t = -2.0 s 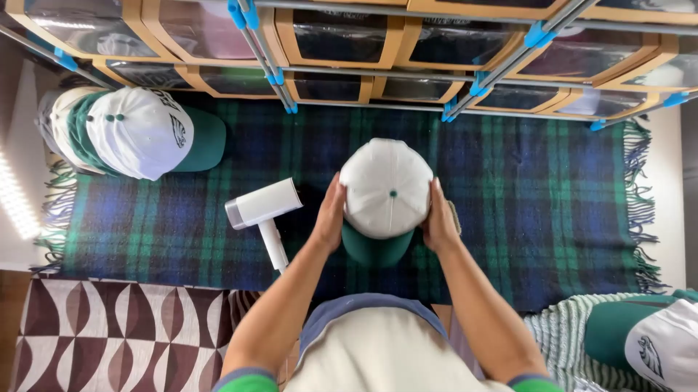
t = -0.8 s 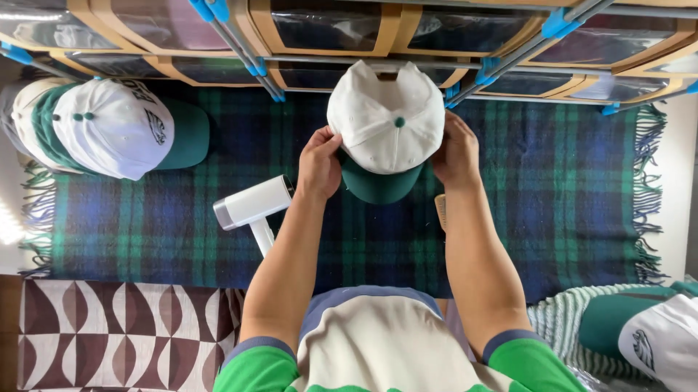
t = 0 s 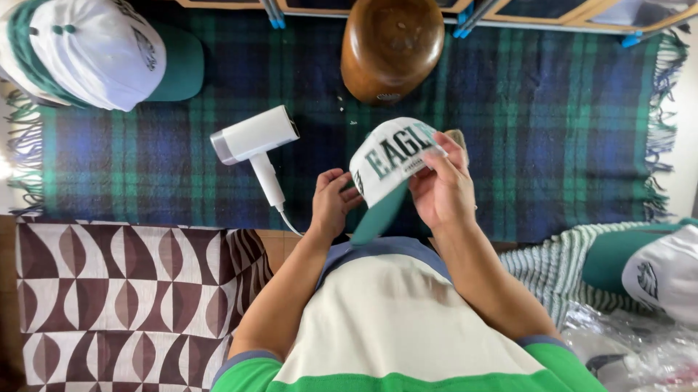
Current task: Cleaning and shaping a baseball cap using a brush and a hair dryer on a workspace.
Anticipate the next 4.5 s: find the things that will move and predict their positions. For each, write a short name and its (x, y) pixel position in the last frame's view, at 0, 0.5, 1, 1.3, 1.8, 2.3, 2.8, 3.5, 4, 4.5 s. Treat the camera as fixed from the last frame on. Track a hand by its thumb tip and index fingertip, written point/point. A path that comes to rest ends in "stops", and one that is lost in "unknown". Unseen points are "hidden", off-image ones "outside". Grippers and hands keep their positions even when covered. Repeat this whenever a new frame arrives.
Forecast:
white and green baseball cap: (393, 169) (382, 166) (390, 173) (390, 171) (389, 176) (398, 173) (403, 172) (390, 178) (392, 180) (403, 180)
wooden brush: (458, 140) (472, 141) (484, 142) (389, 154) (384, 133) (357, 176) (347, 183) (389, 141) (373, 164) (354, 179)
left hand: (343, 179)/(338, 172) (348, 193)/(338, 177) (355, 171)/(345, 159) (354, 187)/(339, 164) (356, 194)/(346, 172) (359, 197)/(350, 181) (361, 198)/(353, 184) (358, 198)/(348, 183) (357, 196)/(349, 181) (363, 200)/(355, 184)
right hand: (428, 154)/(437, 135) (448, 142)/(456, 125) (474, 182)/(484, 182) (410, 177)/(416, 154) (392, 155)/(407, 158) (370, 191)/(385, 185) (363, 195)/(380, 189) (393, 165)/(413, 166) (381, 187)/(402, 183) (373, 195)/(387, 190)

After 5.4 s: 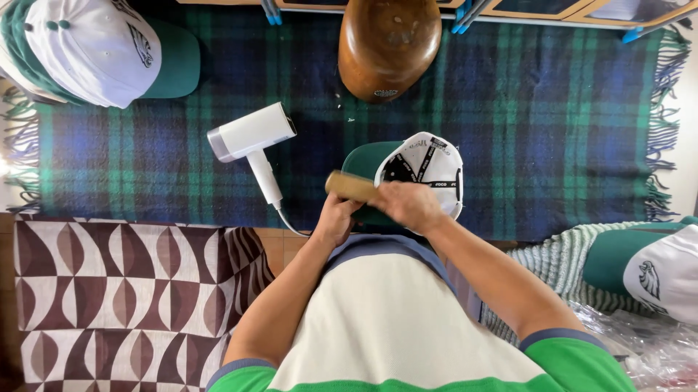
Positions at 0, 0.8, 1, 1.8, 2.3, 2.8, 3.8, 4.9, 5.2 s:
white and green baseball cap: (407, 175) (402, 176) (393, 183) (391, 170) (400, 175) (356, 136) (364, 146) stops
wooden brush: (353, 187) (360, 183) (391, 134) (391, 154) (422, 158) (377, 189) (431, 168) (429, 175) (437, 171)
left hand: (365, 202)/(359, 187) (361, 195)/(352, 177) (360, 199)/(353, 181) (353, 202)/(347, 188) (367, 174)/(365, 167) (356, 188)/(350, 181) (352, 186)/(353, 186) (353, 186)/(349, 179) (349, 185)/(347, 177)
right hand: (369, 201)/(388, 198) (374, 198)/(390, 197) (397, 160)/(417, 164) (397, 177)/(412, 172) (425, 188)/(435, 180) (388, 213)/(399, 210) (425, 192)/(439, 197) (429, 198)/(441, 205) (433, 197)/(444, 200)

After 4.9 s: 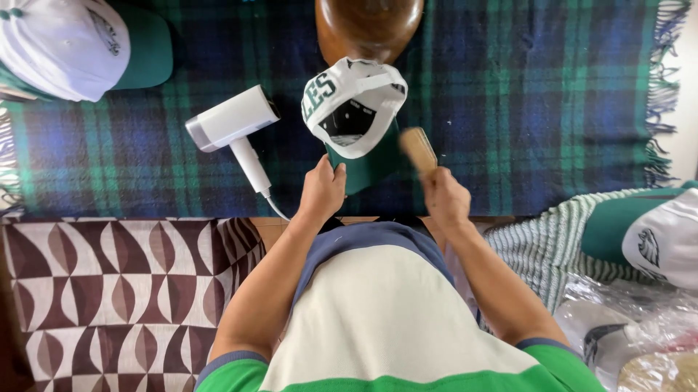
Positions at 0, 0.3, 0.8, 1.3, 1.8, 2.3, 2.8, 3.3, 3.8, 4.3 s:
white and green baseball cap: (354, 121) (350, 122) (364, 116) (367, 119) (359, 129) (357, 121) (369, 130) (379, 135) (376, 128) (382, 130)
wooden brush: (420, 152) (428, 148) (388, 160) (381, 184) (399, 155) (385, 174) (437, 128) (390, 138) (376, 150) (357, 156)
left hand: (340, 168)/(337, 161) (337, 167)/(334, 160) (343, 171)/(341, 165) (344, 169)/(341, 164) (353, 170)/(349, 167) (346, 157)/(347, 160) (354, 172)/(351, 164) (362, 184)/(359, 163) stops
right hand: (421, 176)/(434, 183) (425, 175)/(437, 177) (399, 185)/(412, 184) (393, 203)/(405, 208) (401, 180)/(416, 181) (401, 198)/(411, 200) (432, 164)/(447, 158) (399, 164)/(400, 142) (394, 176)/(396, 171) (378, 177)/(374, 165)

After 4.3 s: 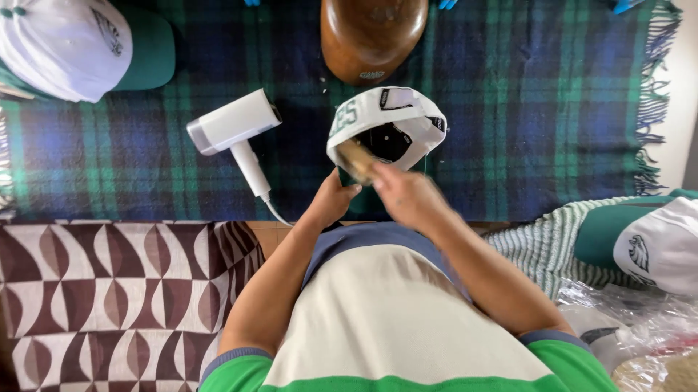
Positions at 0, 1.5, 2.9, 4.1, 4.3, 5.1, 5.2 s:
white and green baseball cap: (384, 136) (383, 149) (372, 140) (380, 136) (378, 151) (380, 155) (384, 144)
wooden brush: (359, 161) (387, 144) (380, 164) (348, 155) (403, 126) (405, 151) (357, 161)
left hand: (361, 185)/(356, 167) (356, 192)/(350, 174) (348, 181)/(329, 158) (348, 180)/(331, 154) (346, 183)/(331, 157) (344, 184)/(334, 150) (346, 180)/(335, 145)
right hand: (380, 183)/(375, 171) (398, 165)/(405, 159) (399, 190)/(400, 187) (367, 181)/(366, 161) (406, 154)/(414, 140) (414, 172)/(417, 160) (375, 190)/(371, 176)

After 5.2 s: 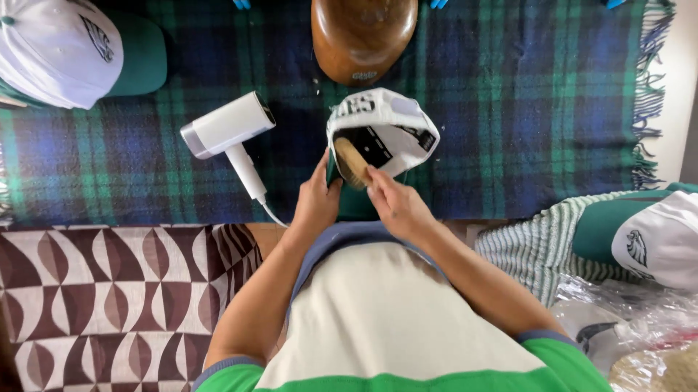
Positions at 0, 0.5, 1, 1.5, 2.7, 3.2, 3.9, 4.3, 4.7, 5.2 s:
white and green baseball cap: (378, 145) (355, 158) (358, 138) (350, 130) (344, 110) (361, 121) (363, 121) (362, 124) (363, 128) (362, 130)
wooden brush: (352, 162) (403, 130) (401, 49) (367, 139) (368, 157) (354, 149) (363, 157) (353, 147) (362, 154) (390, 142)
left hand: (342, 181)/(329, 147) (334, 145)/(328, 140) (338, 168)/(322, 129) (296, 147)/(319, 142) (283, 135)/(310, 116) (304, 143)/(325, 124) (312, 150)/(327, 138) (319, 137)/(328, 133) (325, 140)/(330, 137) (322, 140)/(327, 140)
right hand: (371, 191)/(367, 177) (413, 163)/(429, 169) (390, 106)/(403, 97) (378, 177)/(384, 145) (393, 189)/(387, 162) (373, 184)/(368, 159) (382, 190)/(378, 168) (368, 180)/(367, 164) (373, 182)/(370, 164) (399, 174)/(398, 153)

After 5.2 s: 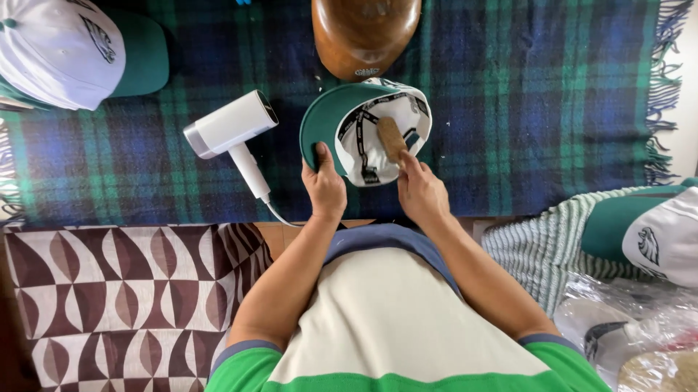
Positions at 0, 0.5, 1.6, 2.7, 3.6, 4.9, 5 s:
white and green baseball cap: (364, 131) (360, 128) (363, 137) (358, 137) (350, 128) (361, 131) (352, 134)
wooden brush: (393, 140) (361, 132) (377, 139) (357, 154) (388, 156) (351, 166) (377, 164)
left hand: (323, 142)/(328, 141) (318, 137)/(325, 137) (320, 146)/(323, 138) (315, 147)/(314, 137) (308, 146)/(304, 136) (317, 148)/(321, 144) (307, 148)/(309, 141)
right hand: (403, 174)/(401, 152) (373, 172)/(372, 151) (388, 175)/(387, 157) (374, 187)/(370, 168) (403, 183)/(401, 168) (367, 192)/(360, 184) (390, 187)/(394, 177)

